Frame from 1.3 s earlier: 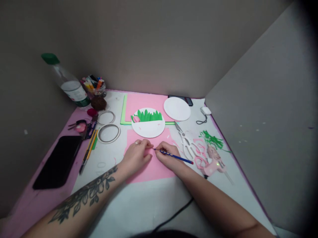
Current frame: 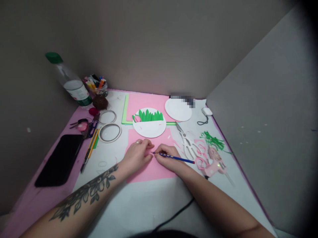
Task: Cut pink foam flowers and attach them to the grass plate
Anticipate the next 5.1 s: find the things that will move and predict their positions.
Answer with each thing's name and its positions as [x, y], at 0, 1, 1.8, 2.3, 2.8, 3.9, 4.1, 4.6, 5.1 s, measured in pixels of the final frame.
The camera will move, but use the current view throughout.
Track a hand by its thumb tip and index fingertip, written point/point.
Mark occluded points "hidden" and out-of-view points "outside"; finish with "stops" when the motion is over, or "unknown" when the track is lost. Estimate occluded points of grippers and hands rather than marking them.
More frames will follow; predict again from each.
blue pencil: [174, 157] [176, 159] [178, 159] [179, 159] [184, 157] [175, 166] [158, 167] [143, 172] [143, 172]
small pink foam piece: [153, 151] [153, 153] [154, 153] [154, 153] [154, 152] [155, 153] [146, 139] [160, 148] [153, 143]
left hand: [149, 154]/[152, 148] [147, 153]/[152, 148] [148, 153]/[152, 148] [149, 153]/[152, 148] [149, 154]/[153, 148] [148, 147]/[154, 149] [141, 137]/[144, 137] [161, 153]/[158, 150] [155, 142]/[151, 141]
right hand: [157, 154]/[156, 156] [159, 157]/[158, 160] [162, 158]/[160, 160] [163, 157]/[161, 160] [164, 154]/[162, 156] [163, 150]/[159, 150] [162, 151]/[156, 141] [162, 147]/[165, 152] [189, 144]/[193, 145]

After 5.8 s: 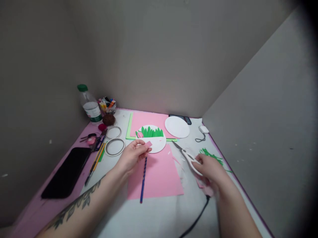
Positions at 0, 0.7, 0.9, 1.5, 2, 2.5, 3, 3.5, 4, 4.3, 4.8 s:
white-handled scissors: [189, 158] [183, 159] [180, 159] [173, 160] [172, 162] [173, 162] [192, 152] [177, 156] [169, 164] stops
small pink foam piece: [148, 145] [161, 136] [163, 139] [166, 144] [165, 141] [165, 141] [173, 154] [170, 149] [165, 143] stops
left hand: [150, 145]/[143, 144] [164, 135]/[158, 133] [167, 139]/[160, 136] [169, 144]/[166, 145] [166, 140]/[161, 137] [166, 141]/[163, 141] [170, 152]/[174, 152] [170, 144]/[169, 136] [169, 144]/[162, 145] [169, 144]/[167, 148] [168, 144]/[165, 149]

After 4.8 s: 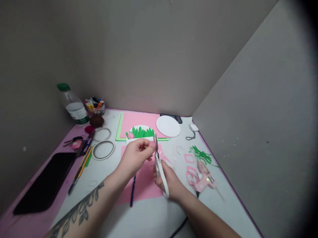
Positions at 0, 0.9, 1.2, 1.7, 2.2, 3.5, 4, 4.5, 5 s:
left hand: [157, 145]/[154, 150] [156, 145]/[152, 150] [157, 144]/[152, 152] [154, 145]/[153, 151] [153, 145]/[151, 151] [151, 149]/[150, 155] [150, 150]/[147, 155] [151, 151]/[148, 156] [151, 152]/[150, 156]
right hand: [152, 180]/[154, 171] [157, 181]/[158, 173] [156, 180]/[158, 172] [156, 179]/[159, 173] [157, 180]/[161, 174] [163, 181]/[161, 174] stops

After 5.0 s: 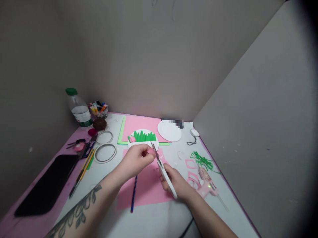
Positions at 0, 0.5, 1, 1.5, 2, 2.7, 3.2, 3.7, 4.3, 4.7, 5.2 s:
white-handled scissors: [162, 169] [163, 168] [163, 168] [163, 168] [163, 168] [164, 170] [164, 169] [169, 172] [196, 167] [168, 156] [158, 158]
small pink foam piece: [152, 152] [152, 153] [155, 154] [154, 154] [156, 156] [155, 155] [155, 154] [160, 156] [176, 154] [157, 145] [150, 141]
left hand: [153, 156]/[152, 160] [154, 155]/[150, 160] [157, 155]/[156, 160] [155, 154]/[153, 161] [157, 157]/[156, 163] [155, 153]/[152, 161] [153, 154]/[153, 160] [158, 157]/[158, 163] [175, 153]/[172, 158] [157, 143]/[154, 145] [151, 139]/[150, 145]
right hand: [165, 187]/[163, 178] [166, 186]/[164, 178] [160, 186]/[160, 176] [166, 186]/[163, 178] [160, 186]/[161, 176] [166, 187]/[163, 178] [168, 187]/[165, 178] [174, 190]/[172, 183] [194, 179]/[198, 180] [161, 170]/[163, 165] [150, 174]/[154, 166]

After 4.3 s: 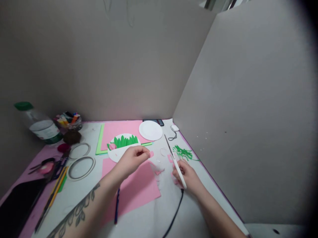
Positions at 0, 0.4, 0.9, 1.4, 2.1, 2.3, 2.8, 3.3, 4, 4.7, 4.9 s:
white-handled scissors: [175, 161] [144, 158] [131, 162] [132, 165] [133, 165] [133, 164] [133, 163] stops
small pink foam piece: [151, 154] [131, 150] [122, 148] [121, 148] stops
left hand: [150, 154]/[148, 160] [129, 149]/[128, 151] [122, 145]/[123, 152] [121, 146]/[121, 152] [121, 146]/[122, 152] [121, 147]/[121, 152] [121, 147]/[121, 153] [122, 148]/[122, 154] [122, 148]/[122, 155] [121, 148]/[120, 155] [121, 149]/[119, 156]
right hand: [174, 173]/[177, 173] [140, 174]/[143, 167] [126, 181]/[132, 172] [129, 186]/[134, 175] [137, 184]/[135, 174] [137, 183]/[137, 174] [140, 181]/[139, 173] [141, 181]/[138, 172] [141, 183]/[136, 173] [143, 182]/[140, 173] [143, 181]/[140, 173]

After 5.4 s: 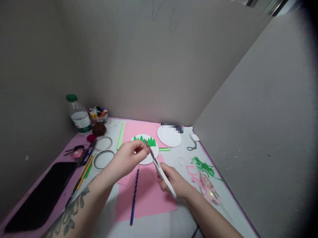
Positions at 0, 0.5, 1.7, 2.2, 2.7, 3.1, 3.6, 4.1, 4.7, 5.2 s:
white-handled scissors: [159, 168] [159, 168] [175, 159] [171, 180] [169, 185] stops
small pink foam piece: [148, 150] [148, 150] [145, 142] [147, 141] [151, 145] [160, 151] [160, 153] [159, 150] [160, 155] [158, 154]
left hand: [149, 149]/[146, 156] [149, 149]/[146, 156] [147, 141]/[143, 142] [148, 141]/[143, 140] [152, 144]/[153, 146] [157, 153]/[160, 150] [160, 154]/[161, 150] [156, 150]/[154, 145] [160, 154]/[159, 153] [159, 155]/[157, 156]
right hand: [163, 187]/[161, 178] [163, 187]/[161, 178] [172, 168]/[175, 169] [187, 185]/[180, 179] [174, 169]/[170, 163] [164, 150]/[161, 152] [164, 152]/[162, 152] [170, 147]/[167, 146] [164, 153]/[167, 148] [160, 153]/[162, 157]

